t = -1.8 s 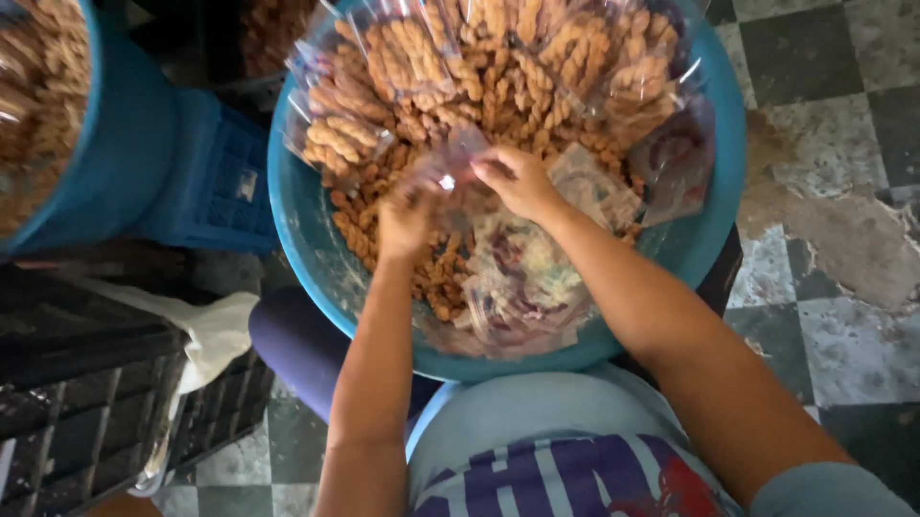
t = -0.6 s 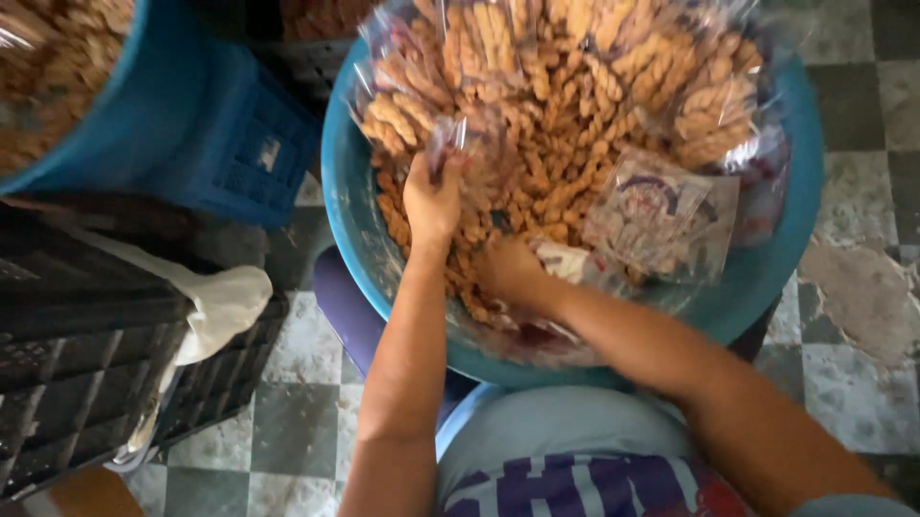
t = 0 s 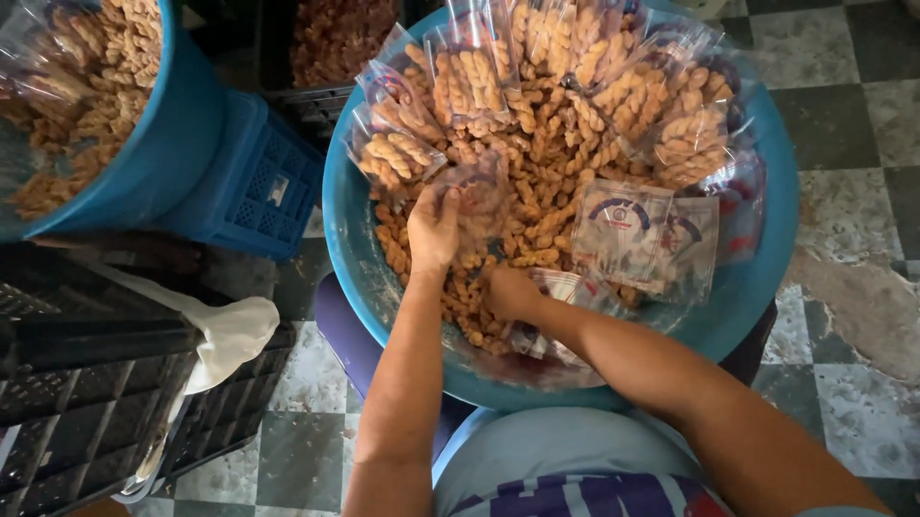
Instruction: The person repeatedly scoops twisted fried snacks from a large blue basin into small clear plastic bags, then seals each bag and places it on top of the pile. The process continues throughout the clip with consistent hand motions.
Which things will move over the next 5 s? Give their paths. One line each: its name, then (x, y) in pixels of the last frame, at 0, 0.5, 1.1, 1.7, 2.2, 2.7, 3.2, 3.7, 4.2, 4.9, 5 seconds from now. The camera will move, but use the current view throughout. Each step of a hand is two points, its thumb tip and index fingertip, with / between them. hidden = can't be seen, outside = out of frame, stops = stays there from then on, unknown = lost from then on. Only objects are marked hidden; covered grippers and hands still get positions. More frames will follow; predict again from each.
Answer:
clear plastic snack bag: (471, 194) (449, 185) (475, 189) (491, 203) (494, 199) (469, 170) (426, 157) (435, 159) (438, 158) (444, 158) (446, 159)
small bunch of twisted fried snacks: hidden (511, 227) (522, 169) (507, 196) (502, 197) (498, 198) (449, 168) (463, 173) (468, 172) stops
handful of twisted fried snacks: hidden hidden hidden hidden hidden hidden hidden hidden hidden (488, 274) (492, 242)
stack of empty printed plastic bags: (565, 309) (564, 315) (564, 315) (564, 315) (564, 315) (564, 315) (558, 300) (559, 295) (570, 285) (573, 309) (576, 306)
left hand: (450, 191)/(452, 187) (439, 191)/(434, 188) (468, 190)/(462, 193) (492, 199)/(500, 183) (504, 205)/(494, 192) (485, 205)/(471, 188) (434, 186)/(432, 176) (447, 183)/(439, 181) (451, 184)/(443, 180) (447, 185)/(443, 177) (442, 184)/(445, 174)
right hand: (485, 299)/(490, 293) (516, 234)/(507, 218) (547, 161)/(562, 151) (508, 191)/(516, 186) (513, 186)/(514, 185) (523, 176)/(517, 152) (479, 337)/(466, 331) (491, 344)/(475, 334) (507, 317)/(511, 313) (488, 283)/(498, 291) (523, 246)/(500, 221)

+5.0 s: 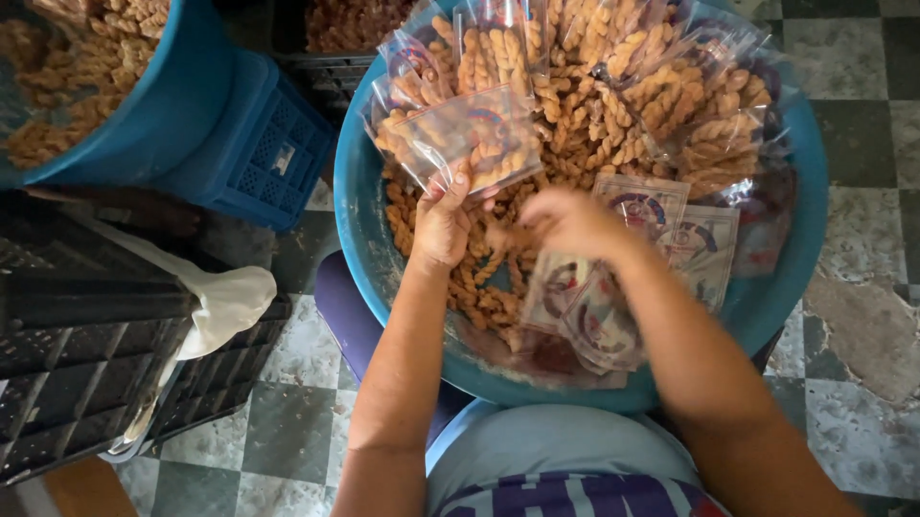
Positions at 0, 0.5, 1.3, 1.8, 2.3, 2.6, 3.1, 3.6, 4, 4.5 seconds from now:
clear plastic snack bag: (470, 145) (499, 146) (513, 162) (498, 147) (521, 173) (524, 180) (518, 182) (499, 168) (516, 170) (522, 184)
small bunch of twisted fried snacks: (497, 161) (520, 173) (539, 193) (524, 181) (541, 212) (550, 212) (543, 214) (527, 198) (533, 205) (543, 216)
handful of twisted fried snacks: (510, 236) (595, 156) (601, 158) (601, 171) (574, 182) (551, 180) (546, 186) (580, 162) (569, 160) (547, 170)
left hand: (464, 171)/(467, 161) (466, 165)/(487, 169) (487, 168)/(513, 177) (454, 158)/(490, 169) (517, 190)/(518, 196) (540, 194)/(540, 192) (545, 186)/(544, 187) (473, 186)/(496, 193) (486, 176)/(515, 212) (506, 175)/(529, 214)
right hand: (542, 243)/(521, 215) (603, 177)/(614, 135) (623, 169)/(637, 127) (622, 190)/(629, 147) (592, 200)/(592, 162) (572, 182)/(597, 151) (563, 182)/(591, 153) (583, 176)/(599, 148) (590, 171)/(597, 155) (573, 176)/(569, 165)

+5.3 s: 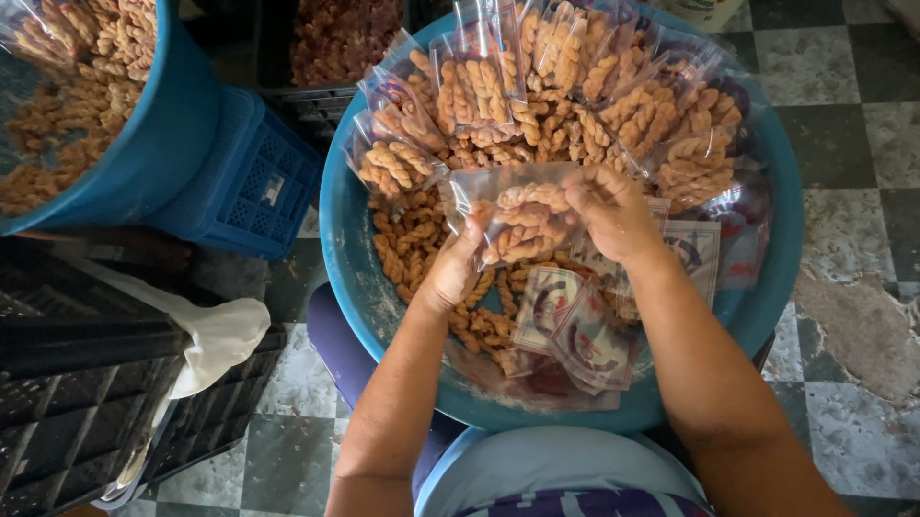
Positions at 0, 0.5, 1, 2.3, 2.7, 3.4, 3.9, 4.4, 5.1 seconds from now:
clear plastic snack bag: (515, 211) (508, 217) (520, 207) (515, 202) (514, 204) (525, 204) (533, 201) (482, 184) (456, 180)
small bunch of twisted fried snacks: (522, 244) (523, 245) (528, 230) (508, 220) (496, 218) (508, 223) (520, 229) (496, 215) (475, 208)
handful of twisted fried snacks: (529, 204) (518, 212) (517, 203) (531, 216) (532, 213) (538, 213) (544, 215) (491, 198) (459, 187)
stack of empty printed plastic bags: (575, 325) (575, 325) (575, 325) (575, 325) (575, 325) (575, 325) (575, 325) (575, 325) (557, 310)
left hand: (485, 197)/(519, 225) (504, 204)/(522, 228) (491, 208)/(503, 182) (526, 232)/(496, 217) (510, 230)/(478, 219) (487, 214)/(488, 216) (490, 216)/(484, 216) (441, 203)/(449, 204) (403, 199)/(418, 186)
right hand: (572, 195)/(570, 184) (565, 182)/(532, 185) (541, 197)/(548, 190) (524, 245)/(534, 217) (521, 234)/(560, 229) (505, 215)/(544, 221) (529, 207)/(563, 210) (554, 198)/(547, 176) (459, 347)/(448, 342)

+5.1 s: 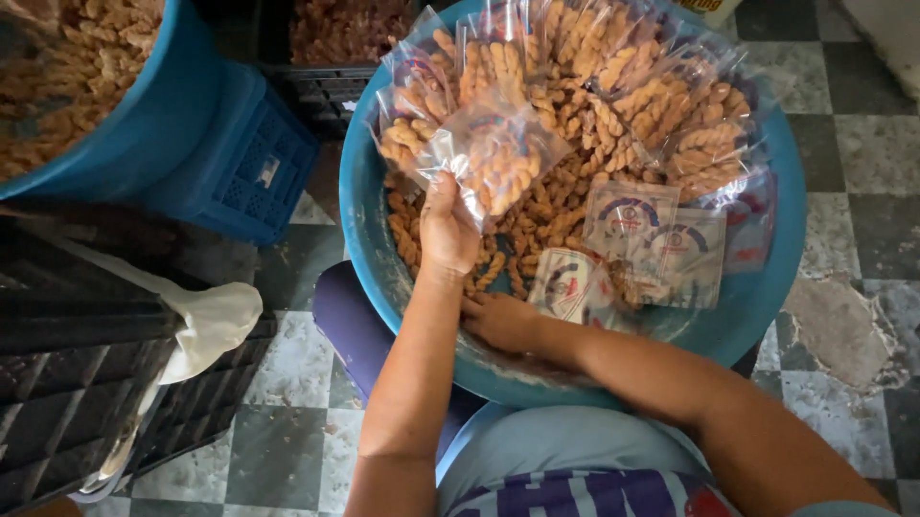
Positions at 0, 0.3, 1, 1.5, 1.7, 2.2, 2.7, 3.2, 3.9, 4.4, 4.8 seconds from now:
clear plastic snack bag: (493, 155) (497, 158) (507, 160) (515, 168) (521, 169) (554, 189) (550, 188) (551, 192) (549, 193) (538, 181) (533, 192)
small bunch of twisted fried snacks: (510, 184) (513, 186) (523, 190) (529, 197) (536, 198) (565, 220) (563, 219) (559, 222) (554, 216) (551, 211) (544, 218)
handful of twisted fried snacks: (496, 162) (500, 163) (507, 170) (516, 175) (522, 176) (558, 201) (560, 202) (554, 203) (549, 198) (545, 194) (539, 205)
handful of twisted fried snacks: hidden hidden (553, 211) (628, 166) (634, 168) (613, 173) (590, 188) (612, 198) (611, 190) (620, 152) (581, 172)
stack of empty printed plastic bags: (578, 290) (580, 282) (581, 300) (606, 297) stops
left hand: (440, 172)/(454, 160) (444, 175)/(457, 162) (458, 172)/(472, 164) (473, 172)/(488, 169) (479, 174)/(492, 172) (526, 179)/(529, 186) (556, 179)/(542, 187) (529, 181)/(530, 188) (539, 183)/(531, 188) (505, 166)/(515, 172) (495, 186)/(504, 192)
right hand: (479, 327)/(466, 323) (486, 281)/(485, 279) (550, 212)/(552, 216) (637, 138)/(631, 149) (636, 138)/(638, 154) (632, 149)/(620, 159) (586, 190)/(579, 186) (607, 162)/(599, 151) (587, 180)/(581, 170) (645, 126)/(654, 128) (604, 153)/(618, 152)

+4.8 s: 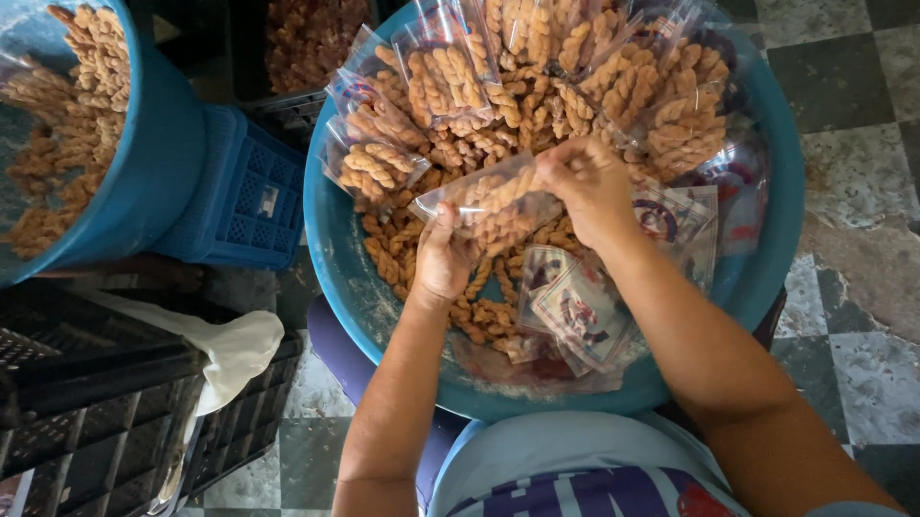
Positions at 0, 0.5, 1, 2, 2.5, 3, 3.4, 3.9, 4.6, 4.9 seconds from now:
handful of twisted fried snacks: (519, 184) (519, 173) (520, 177) (502, 188) (492, 190) (498, 188) (498, 192) stops
left hand: (443, 206)/(458, 208) (432, 197)/(453, 195) (436, 206)/(449, 213) (445, 208)/(465, 207) (441, 197)/(456, 191) (453, 196)/(467, 192) (444, 199)/(459, 192) (456, 193)/(467, 182) (460, 203)/(468, 195) (470, 203)/(473, 190)
right hand: (539, 162)/(555, 157) (550, 150)/(563, 150) (551, 149)/(566, 153) (540, 159)/(524, 153) (522, 178)/(528, 176) (527, 171)/(532, 161) (529, 178)/(540, 167) (517, 191)/(521, 179) (521, 184)/(528, 177) (524, 180)/(531, 175)

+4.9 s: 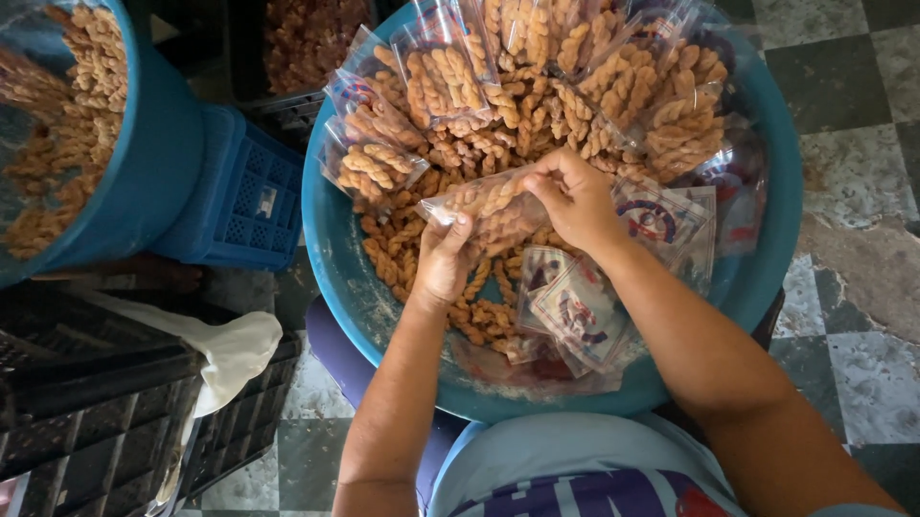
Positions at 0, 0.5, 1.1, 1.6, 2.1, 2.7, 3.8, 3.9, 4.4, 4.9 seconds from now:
clear plastic snack bag: (489, 210) (488, 207) (471, 193) (487, 183) (499, 190) (505, 205) (505, 209) (504, 208) (504, 198) (509, 194)
handful of twisted fried snacks: (494, 197) (498, 199) (474, 182) (489, 183) (502, 193) (508, 205) (507, 207) (507, 207) (508, 204) (515, 199)
left hand: (470, 203)/(472, 190) (472, 207)/(469, 189) (442, 202)/(443, 169) (492, 212)/(453, 176) (489, 219)/(462, 182) (507, 232)/(480, 209) (507, 236)/(482, 195) (506, 234)/(480, 198) (514, 244)/(489, 208) (508, 237)/(496, 218)
right hand: (524, 180)/(531, 175) (529, 176)/(530, 170) (498, 201)/(530, 148) (509, 208)/(526, 175) (505, 212)/(513, 175) (510, 222)/(507, 185) (499, 223)/(506, 189) (501, 219)/(503, 189) (505, 216)/(517, 188) (513, 209)/(525, 181)

